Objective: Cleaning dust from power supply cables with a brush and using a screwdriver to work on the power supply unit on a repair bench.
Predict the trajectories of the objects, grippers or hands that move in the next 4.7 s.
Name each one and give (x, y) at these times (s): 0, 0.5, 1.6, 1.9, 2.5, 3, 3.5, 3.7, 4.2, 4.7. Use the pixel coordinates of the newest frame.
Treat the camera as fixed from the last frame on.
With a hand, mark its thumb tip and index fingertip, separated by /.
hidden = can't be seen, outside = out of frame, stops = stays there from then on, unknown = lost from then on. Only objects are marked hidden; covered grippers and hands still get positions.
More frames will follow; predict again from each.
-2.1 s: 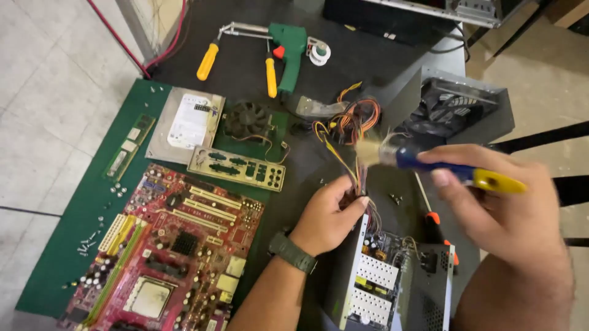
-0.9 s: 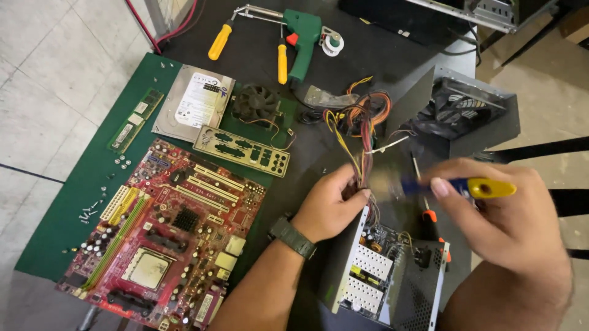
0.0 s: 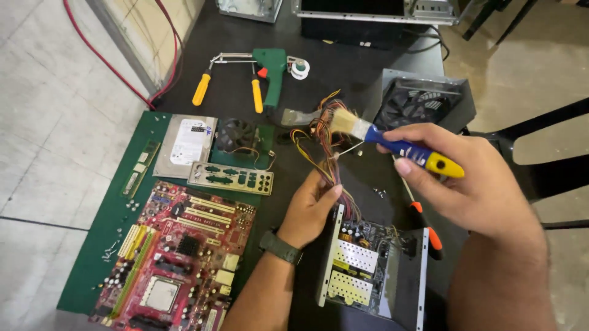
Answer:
blue and yellow paintbrush: (398, 145) (391, 161) (382, 178) (382, 175) (398, 188) (388, 174) (382, 196) (383, 197) (394, 180) (399, 163)
left hand: (339, 187)/(339, 159) (333, 182)/(335, 155) (328, 177)/(329, 153) (330, 175)/(333, 155) (329, 175)/(332, 154) (327, 175)/(333, 158) (329, 176)/(335, 160) (328, 175)/(333, 159) (329, 175)/(332, 156) (328, 176)/(327, 167)
right hand: (398, 165)/(386, 141) (396, 173)/(382, 162) (375, 182)/(370, 175) (380, 180)/(370, 172) (395, 190)/(385, 189) (389, 180)/(381, 170) (374, 192)/(369, 197) (377, 194)/(390, 206) (390, 177)/(385, 184) (398, 157)/(391, 155)

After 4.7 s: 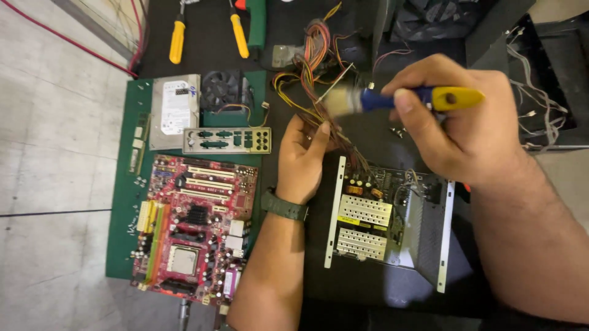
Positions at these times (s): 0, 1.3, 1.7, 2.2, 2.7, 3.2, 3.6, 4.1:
blue and yellow paintbrush: (403, 99) (401, 123) (387, 119) (389, 111) (422, 111) (385, 138) (364, 117) (417, 77)
bundle of multicolored power cables: (310, 85) (299, 89) (301, 86) (301, 84) (302, 82) (298, 79) (297, 89) (297, 94)
left hand: (326, 124)/(326, 113) (326, 128)/(322, 118) (322, 126)/(321, 115) (323, 122)/(326, 124) (328, 123)/(332, 128) (304, 116)/(331, 110) (300, 121)/(330, 121) (307, 118)/(332, 119)
right hand: (400, 91)/(392, 89) (403, 110)/(394, 116) (391, 123)/(383, 112) (391, 115)/(382, 104) (439, 106)/(414, 98) (380, 138)/(376, 140) (369, 131)/(355, 115) (449, 90)/(435, 74)

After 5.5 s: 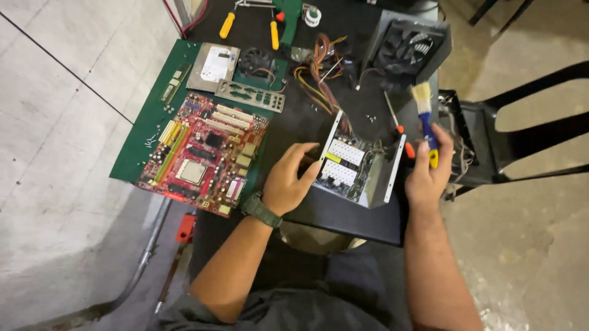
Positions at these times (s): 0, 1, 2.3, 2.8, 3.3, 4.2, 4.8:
blue and yellow paintbrush: (427, 125) (356, 130) stops
left hand: (318, 164)/(318, 145) (316, 183)/(315, 141) (318, 177)/(317, 154) stops
right hand: (431, 142)/(438, 125) (344, 177)/(352, 142) (342, 188)/(346, 149) stops

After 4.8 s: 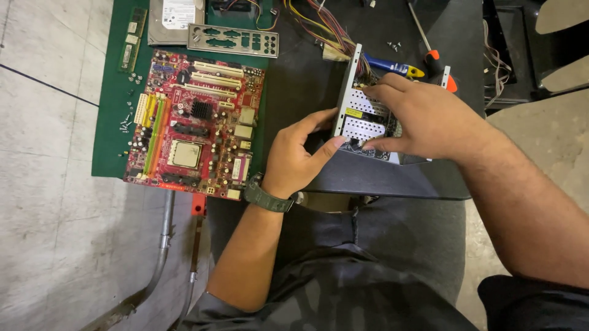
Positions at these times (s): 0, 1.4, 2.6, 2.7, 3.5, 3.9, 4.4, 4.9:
black and orange screwdriver: (433, 55) (433, 55) (436, 54) (433, 56) (494, 47) (481, 40) (487, 33) (540, 89)
left hand: (344, 139)/(338, 110) (353, 163)/(365, 145) (363, 130)/(366, 107) (363, 131)/(367, 108) (367, 136)/(367, 108) stops
right hand: (368, 146)/(371, 95) (365, 148)/(374, 98) (442, 69)/(454, 71) (437, 77)/(447, 83) (552, 27)/(540, 36) (531, 18)/(523, 28) (540, 8)/(531, 21) outside

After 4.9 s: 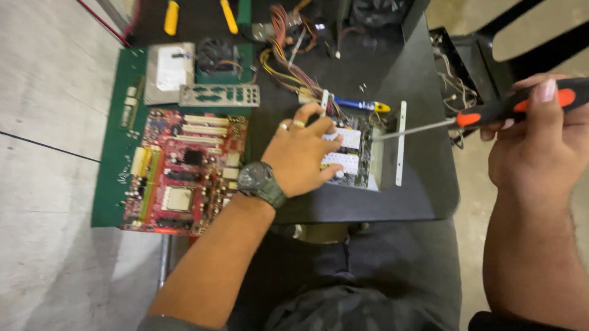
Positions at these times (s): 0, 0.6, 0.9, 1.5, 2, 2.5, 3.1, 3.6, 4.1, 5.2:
black and orange screwdriver: (474, 118) (431, 163) (429, 165) (423, 172) (420, 173) (417, 178) (421, 191) (433, 186) (453, 205) (456, 160)
left hand: (340, 170)/(339, 145) (340, 170)/(336, 146) (340, 170)/(337, 145) (342, 170)/(338, 144) (341, 171)/(339, 143) (342, 170)/(339, 144) (342, 170)/(340, 144) (343, 170)/(339, 144) (346, 166)/(340, 142) (353, 159)/(342, 157)
right hand: (547, 85)/(521, 93) (446, 140)/(447, 143) (443, 143)/(445, 146) (430, 159)/(438, 155) (423, 160)/(433, 158) (423, 169)/(432, 162) (432, 186)/(441, 181) (459, 180)/(465, 174) (492, 211)/(493, 199) (524, 148)/(495, 149)

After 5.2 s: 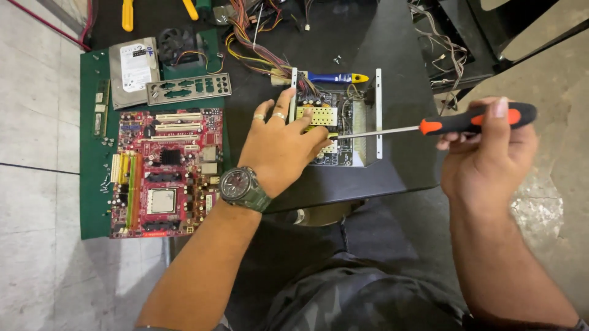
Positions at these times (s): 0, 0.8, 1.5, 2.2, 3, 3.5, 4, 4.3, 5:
black and orange screwdriver: (434, 126) (419, 125) (421, 123) (421, 123) (425, 108) (409, 127) (383, 132) (383, 132) (374, 135)
left hand: (328, 139)/(318, 138) (328, 138)/(316, 138) (328, 136)/(318, 135) (327, 135)/(323, 129) (331, 139)/(324, 125) (324, 146)/(321, 126) stops
right hand: (501, 103)/(473, 109) (471, 100)/(449, 111) (473, 99)/(452, 110) (473, 99)/(452, 111) (480, 81)/(449, 89) (432, 94)/(427, 98) (390, 102)/(397, 112) (390, 104)/(395, 113) (370, 122)/(388, 89)

